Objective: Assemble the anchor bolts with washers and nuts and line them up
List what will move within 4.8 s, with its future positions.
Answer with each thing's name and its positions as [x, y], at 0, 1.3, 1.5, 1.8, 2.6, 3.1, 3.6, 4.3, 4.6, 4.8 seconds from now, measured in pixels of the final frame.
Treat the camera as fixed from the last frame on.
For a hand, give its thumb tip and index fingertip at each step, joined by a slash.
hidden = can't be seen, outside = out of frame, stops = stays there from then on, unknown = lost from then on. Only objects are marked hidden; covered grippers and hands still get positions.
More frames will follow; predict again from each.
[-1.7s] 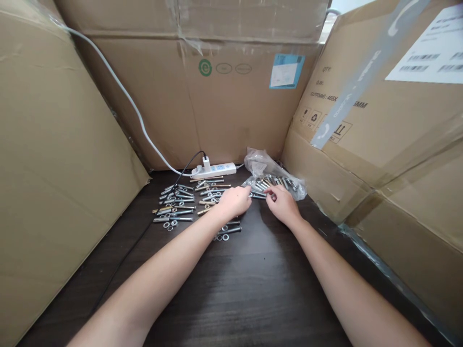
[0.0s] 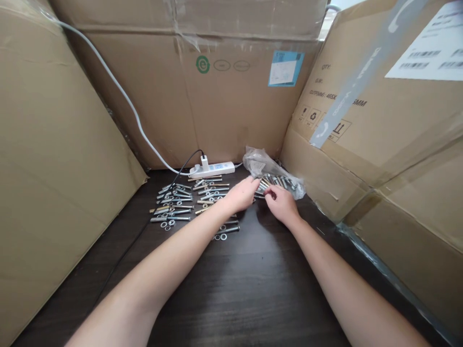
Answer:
silver anchor bolt: hidden hidden hidden hidden [293, 188] [292, 188] [255, 195] [228, 219] stops
left hand: [252, 192]/[258, 190] [240, 203]/[244, 209] [238, 201]/[245, 201] [246, 223]/[250, 224] [214, 232]/[217, 239] [216, 235]/[218, 242] [217, 228]/[223, 221] [220, 226]/[224, 222] stops
right hand: [269, 195]/[264, 196] [267, 196]/[261, 197] [267, 196]/[261, 197] [281, 191]/[277, 188] [292, 191]/[292, 187] [291, 189]/[295, 192] [260, 191]/[266, 193] [227, 224]/[223, 221] stops

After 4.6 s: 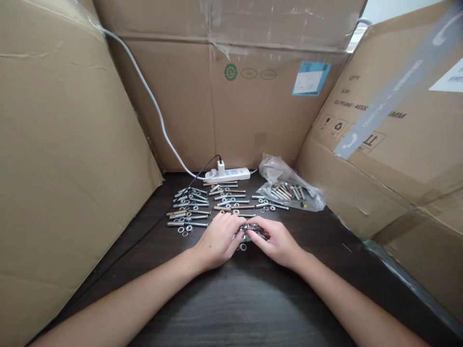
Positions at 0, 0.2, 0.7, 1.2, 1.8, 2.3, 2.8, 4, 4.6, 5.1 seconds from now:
silver anchor bolt: [252, 227] [253, 229] [254, 231] [256, 231] [256, 233] stops
left hand: [242, 233]/[247, 228] [244, 234]/[247, 229] [243, 233]/[244, 234] [241, 232]/[247, 231] [241, 234]/[249, 232] [243, 233]/[245, 236] [240, 236]/[251, 235] [244, 236]/[250, 236] [241, 238]/[250, 238] [244, 236]/[244, 241]
right hand: [249, 233]/[243, 228] [250, 235]/[244, 229] [251, 238]/[245, 232] [253, 238]/[248, 231] [254, 240]/[251, 235] [254, 240]/[251, 234] [255, 241]/[251, 237] stops

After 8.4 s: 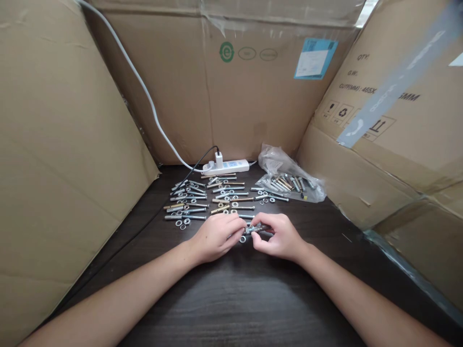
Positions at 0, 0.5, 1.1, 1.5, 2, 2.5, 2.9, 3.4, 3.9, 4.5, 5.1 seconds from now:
silver anchor bolt: [257, 228] [257, 228] [257, 229] [257, 228] [257, 229] [257, 229] [258, 228] [257, 228] [257, 229] [258, 228] [265, 217]
right hand: [256, 235]/[253, 231] [256, 235]/[252, 231] [256, 235]/[253, 231] [257, 235]/[253, 232] [256, 235]/[254, 232] [256, 235]/[254, 232] [256, 235]/[253, 232] [256, 236]/[253, 232] [256, 235]/[252, 232] [256, 235]/[253, 232] [261, 223]/[259, 220]

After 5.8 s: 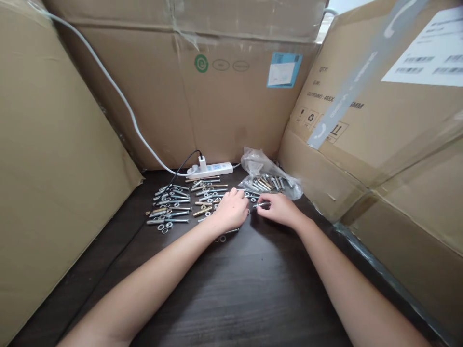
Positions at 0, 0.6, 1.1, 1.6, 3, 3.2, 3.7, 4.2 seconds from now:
left hand: [248, 208]/[245, 210] [248, 210]/[248, 210] [239, 205]/[247, 208] [246, 211]/[257, 212] [244, 209]/[239, 208] [245, 209]/[240, 206] [246, 205]/[243, 204] [242, 201]/[245, 200]
right hand: [260, 209]/[260, 208] [260, 213]/[257, 211] [258, 213]/[256, 210] [265, 204]/[265, 208] [264, 205]/[260, 205] [263, 204]/[262, 204] [262, 209]/[256, 213] [258, 216]/[249, 216]

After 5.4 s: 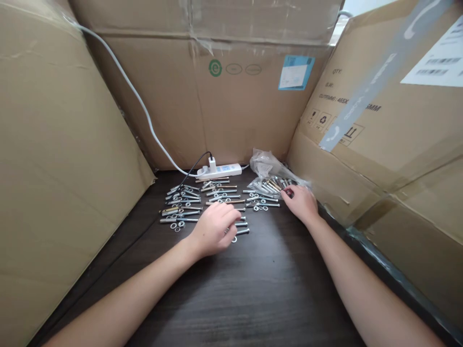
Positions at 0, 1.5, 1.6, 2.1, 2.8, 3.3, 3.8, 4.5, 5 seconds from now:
brass-coloured anchor bolt: [284, 191] [242, 207] [242, 208] [247, 220] [248, 223] [250, 221] [244, 220] [250, 221] [250, 224]
left hand: [234, 223]/[238, 224] [231, 215]/[232, 210] [233, 217]/[233, 213] [238, 225]/[237, 219] [236, 227]/[242, 222] [236, 226]/[240, 221] [236, 226]/[243, 216] [235, 225]/[240, 224] [232, 222]/[237, 220]
right hand: [284, 192]/[285, 192] [251, 205]/[252, 215] [251, 205]/[253, 216] [240, 221]/[240, 220] [238, 229]/[236, 221] [241, 225]/[241, 220] [240, 223]/[236, 219] [239, 226]/[241, 221] [242, 230]/[240, 224]

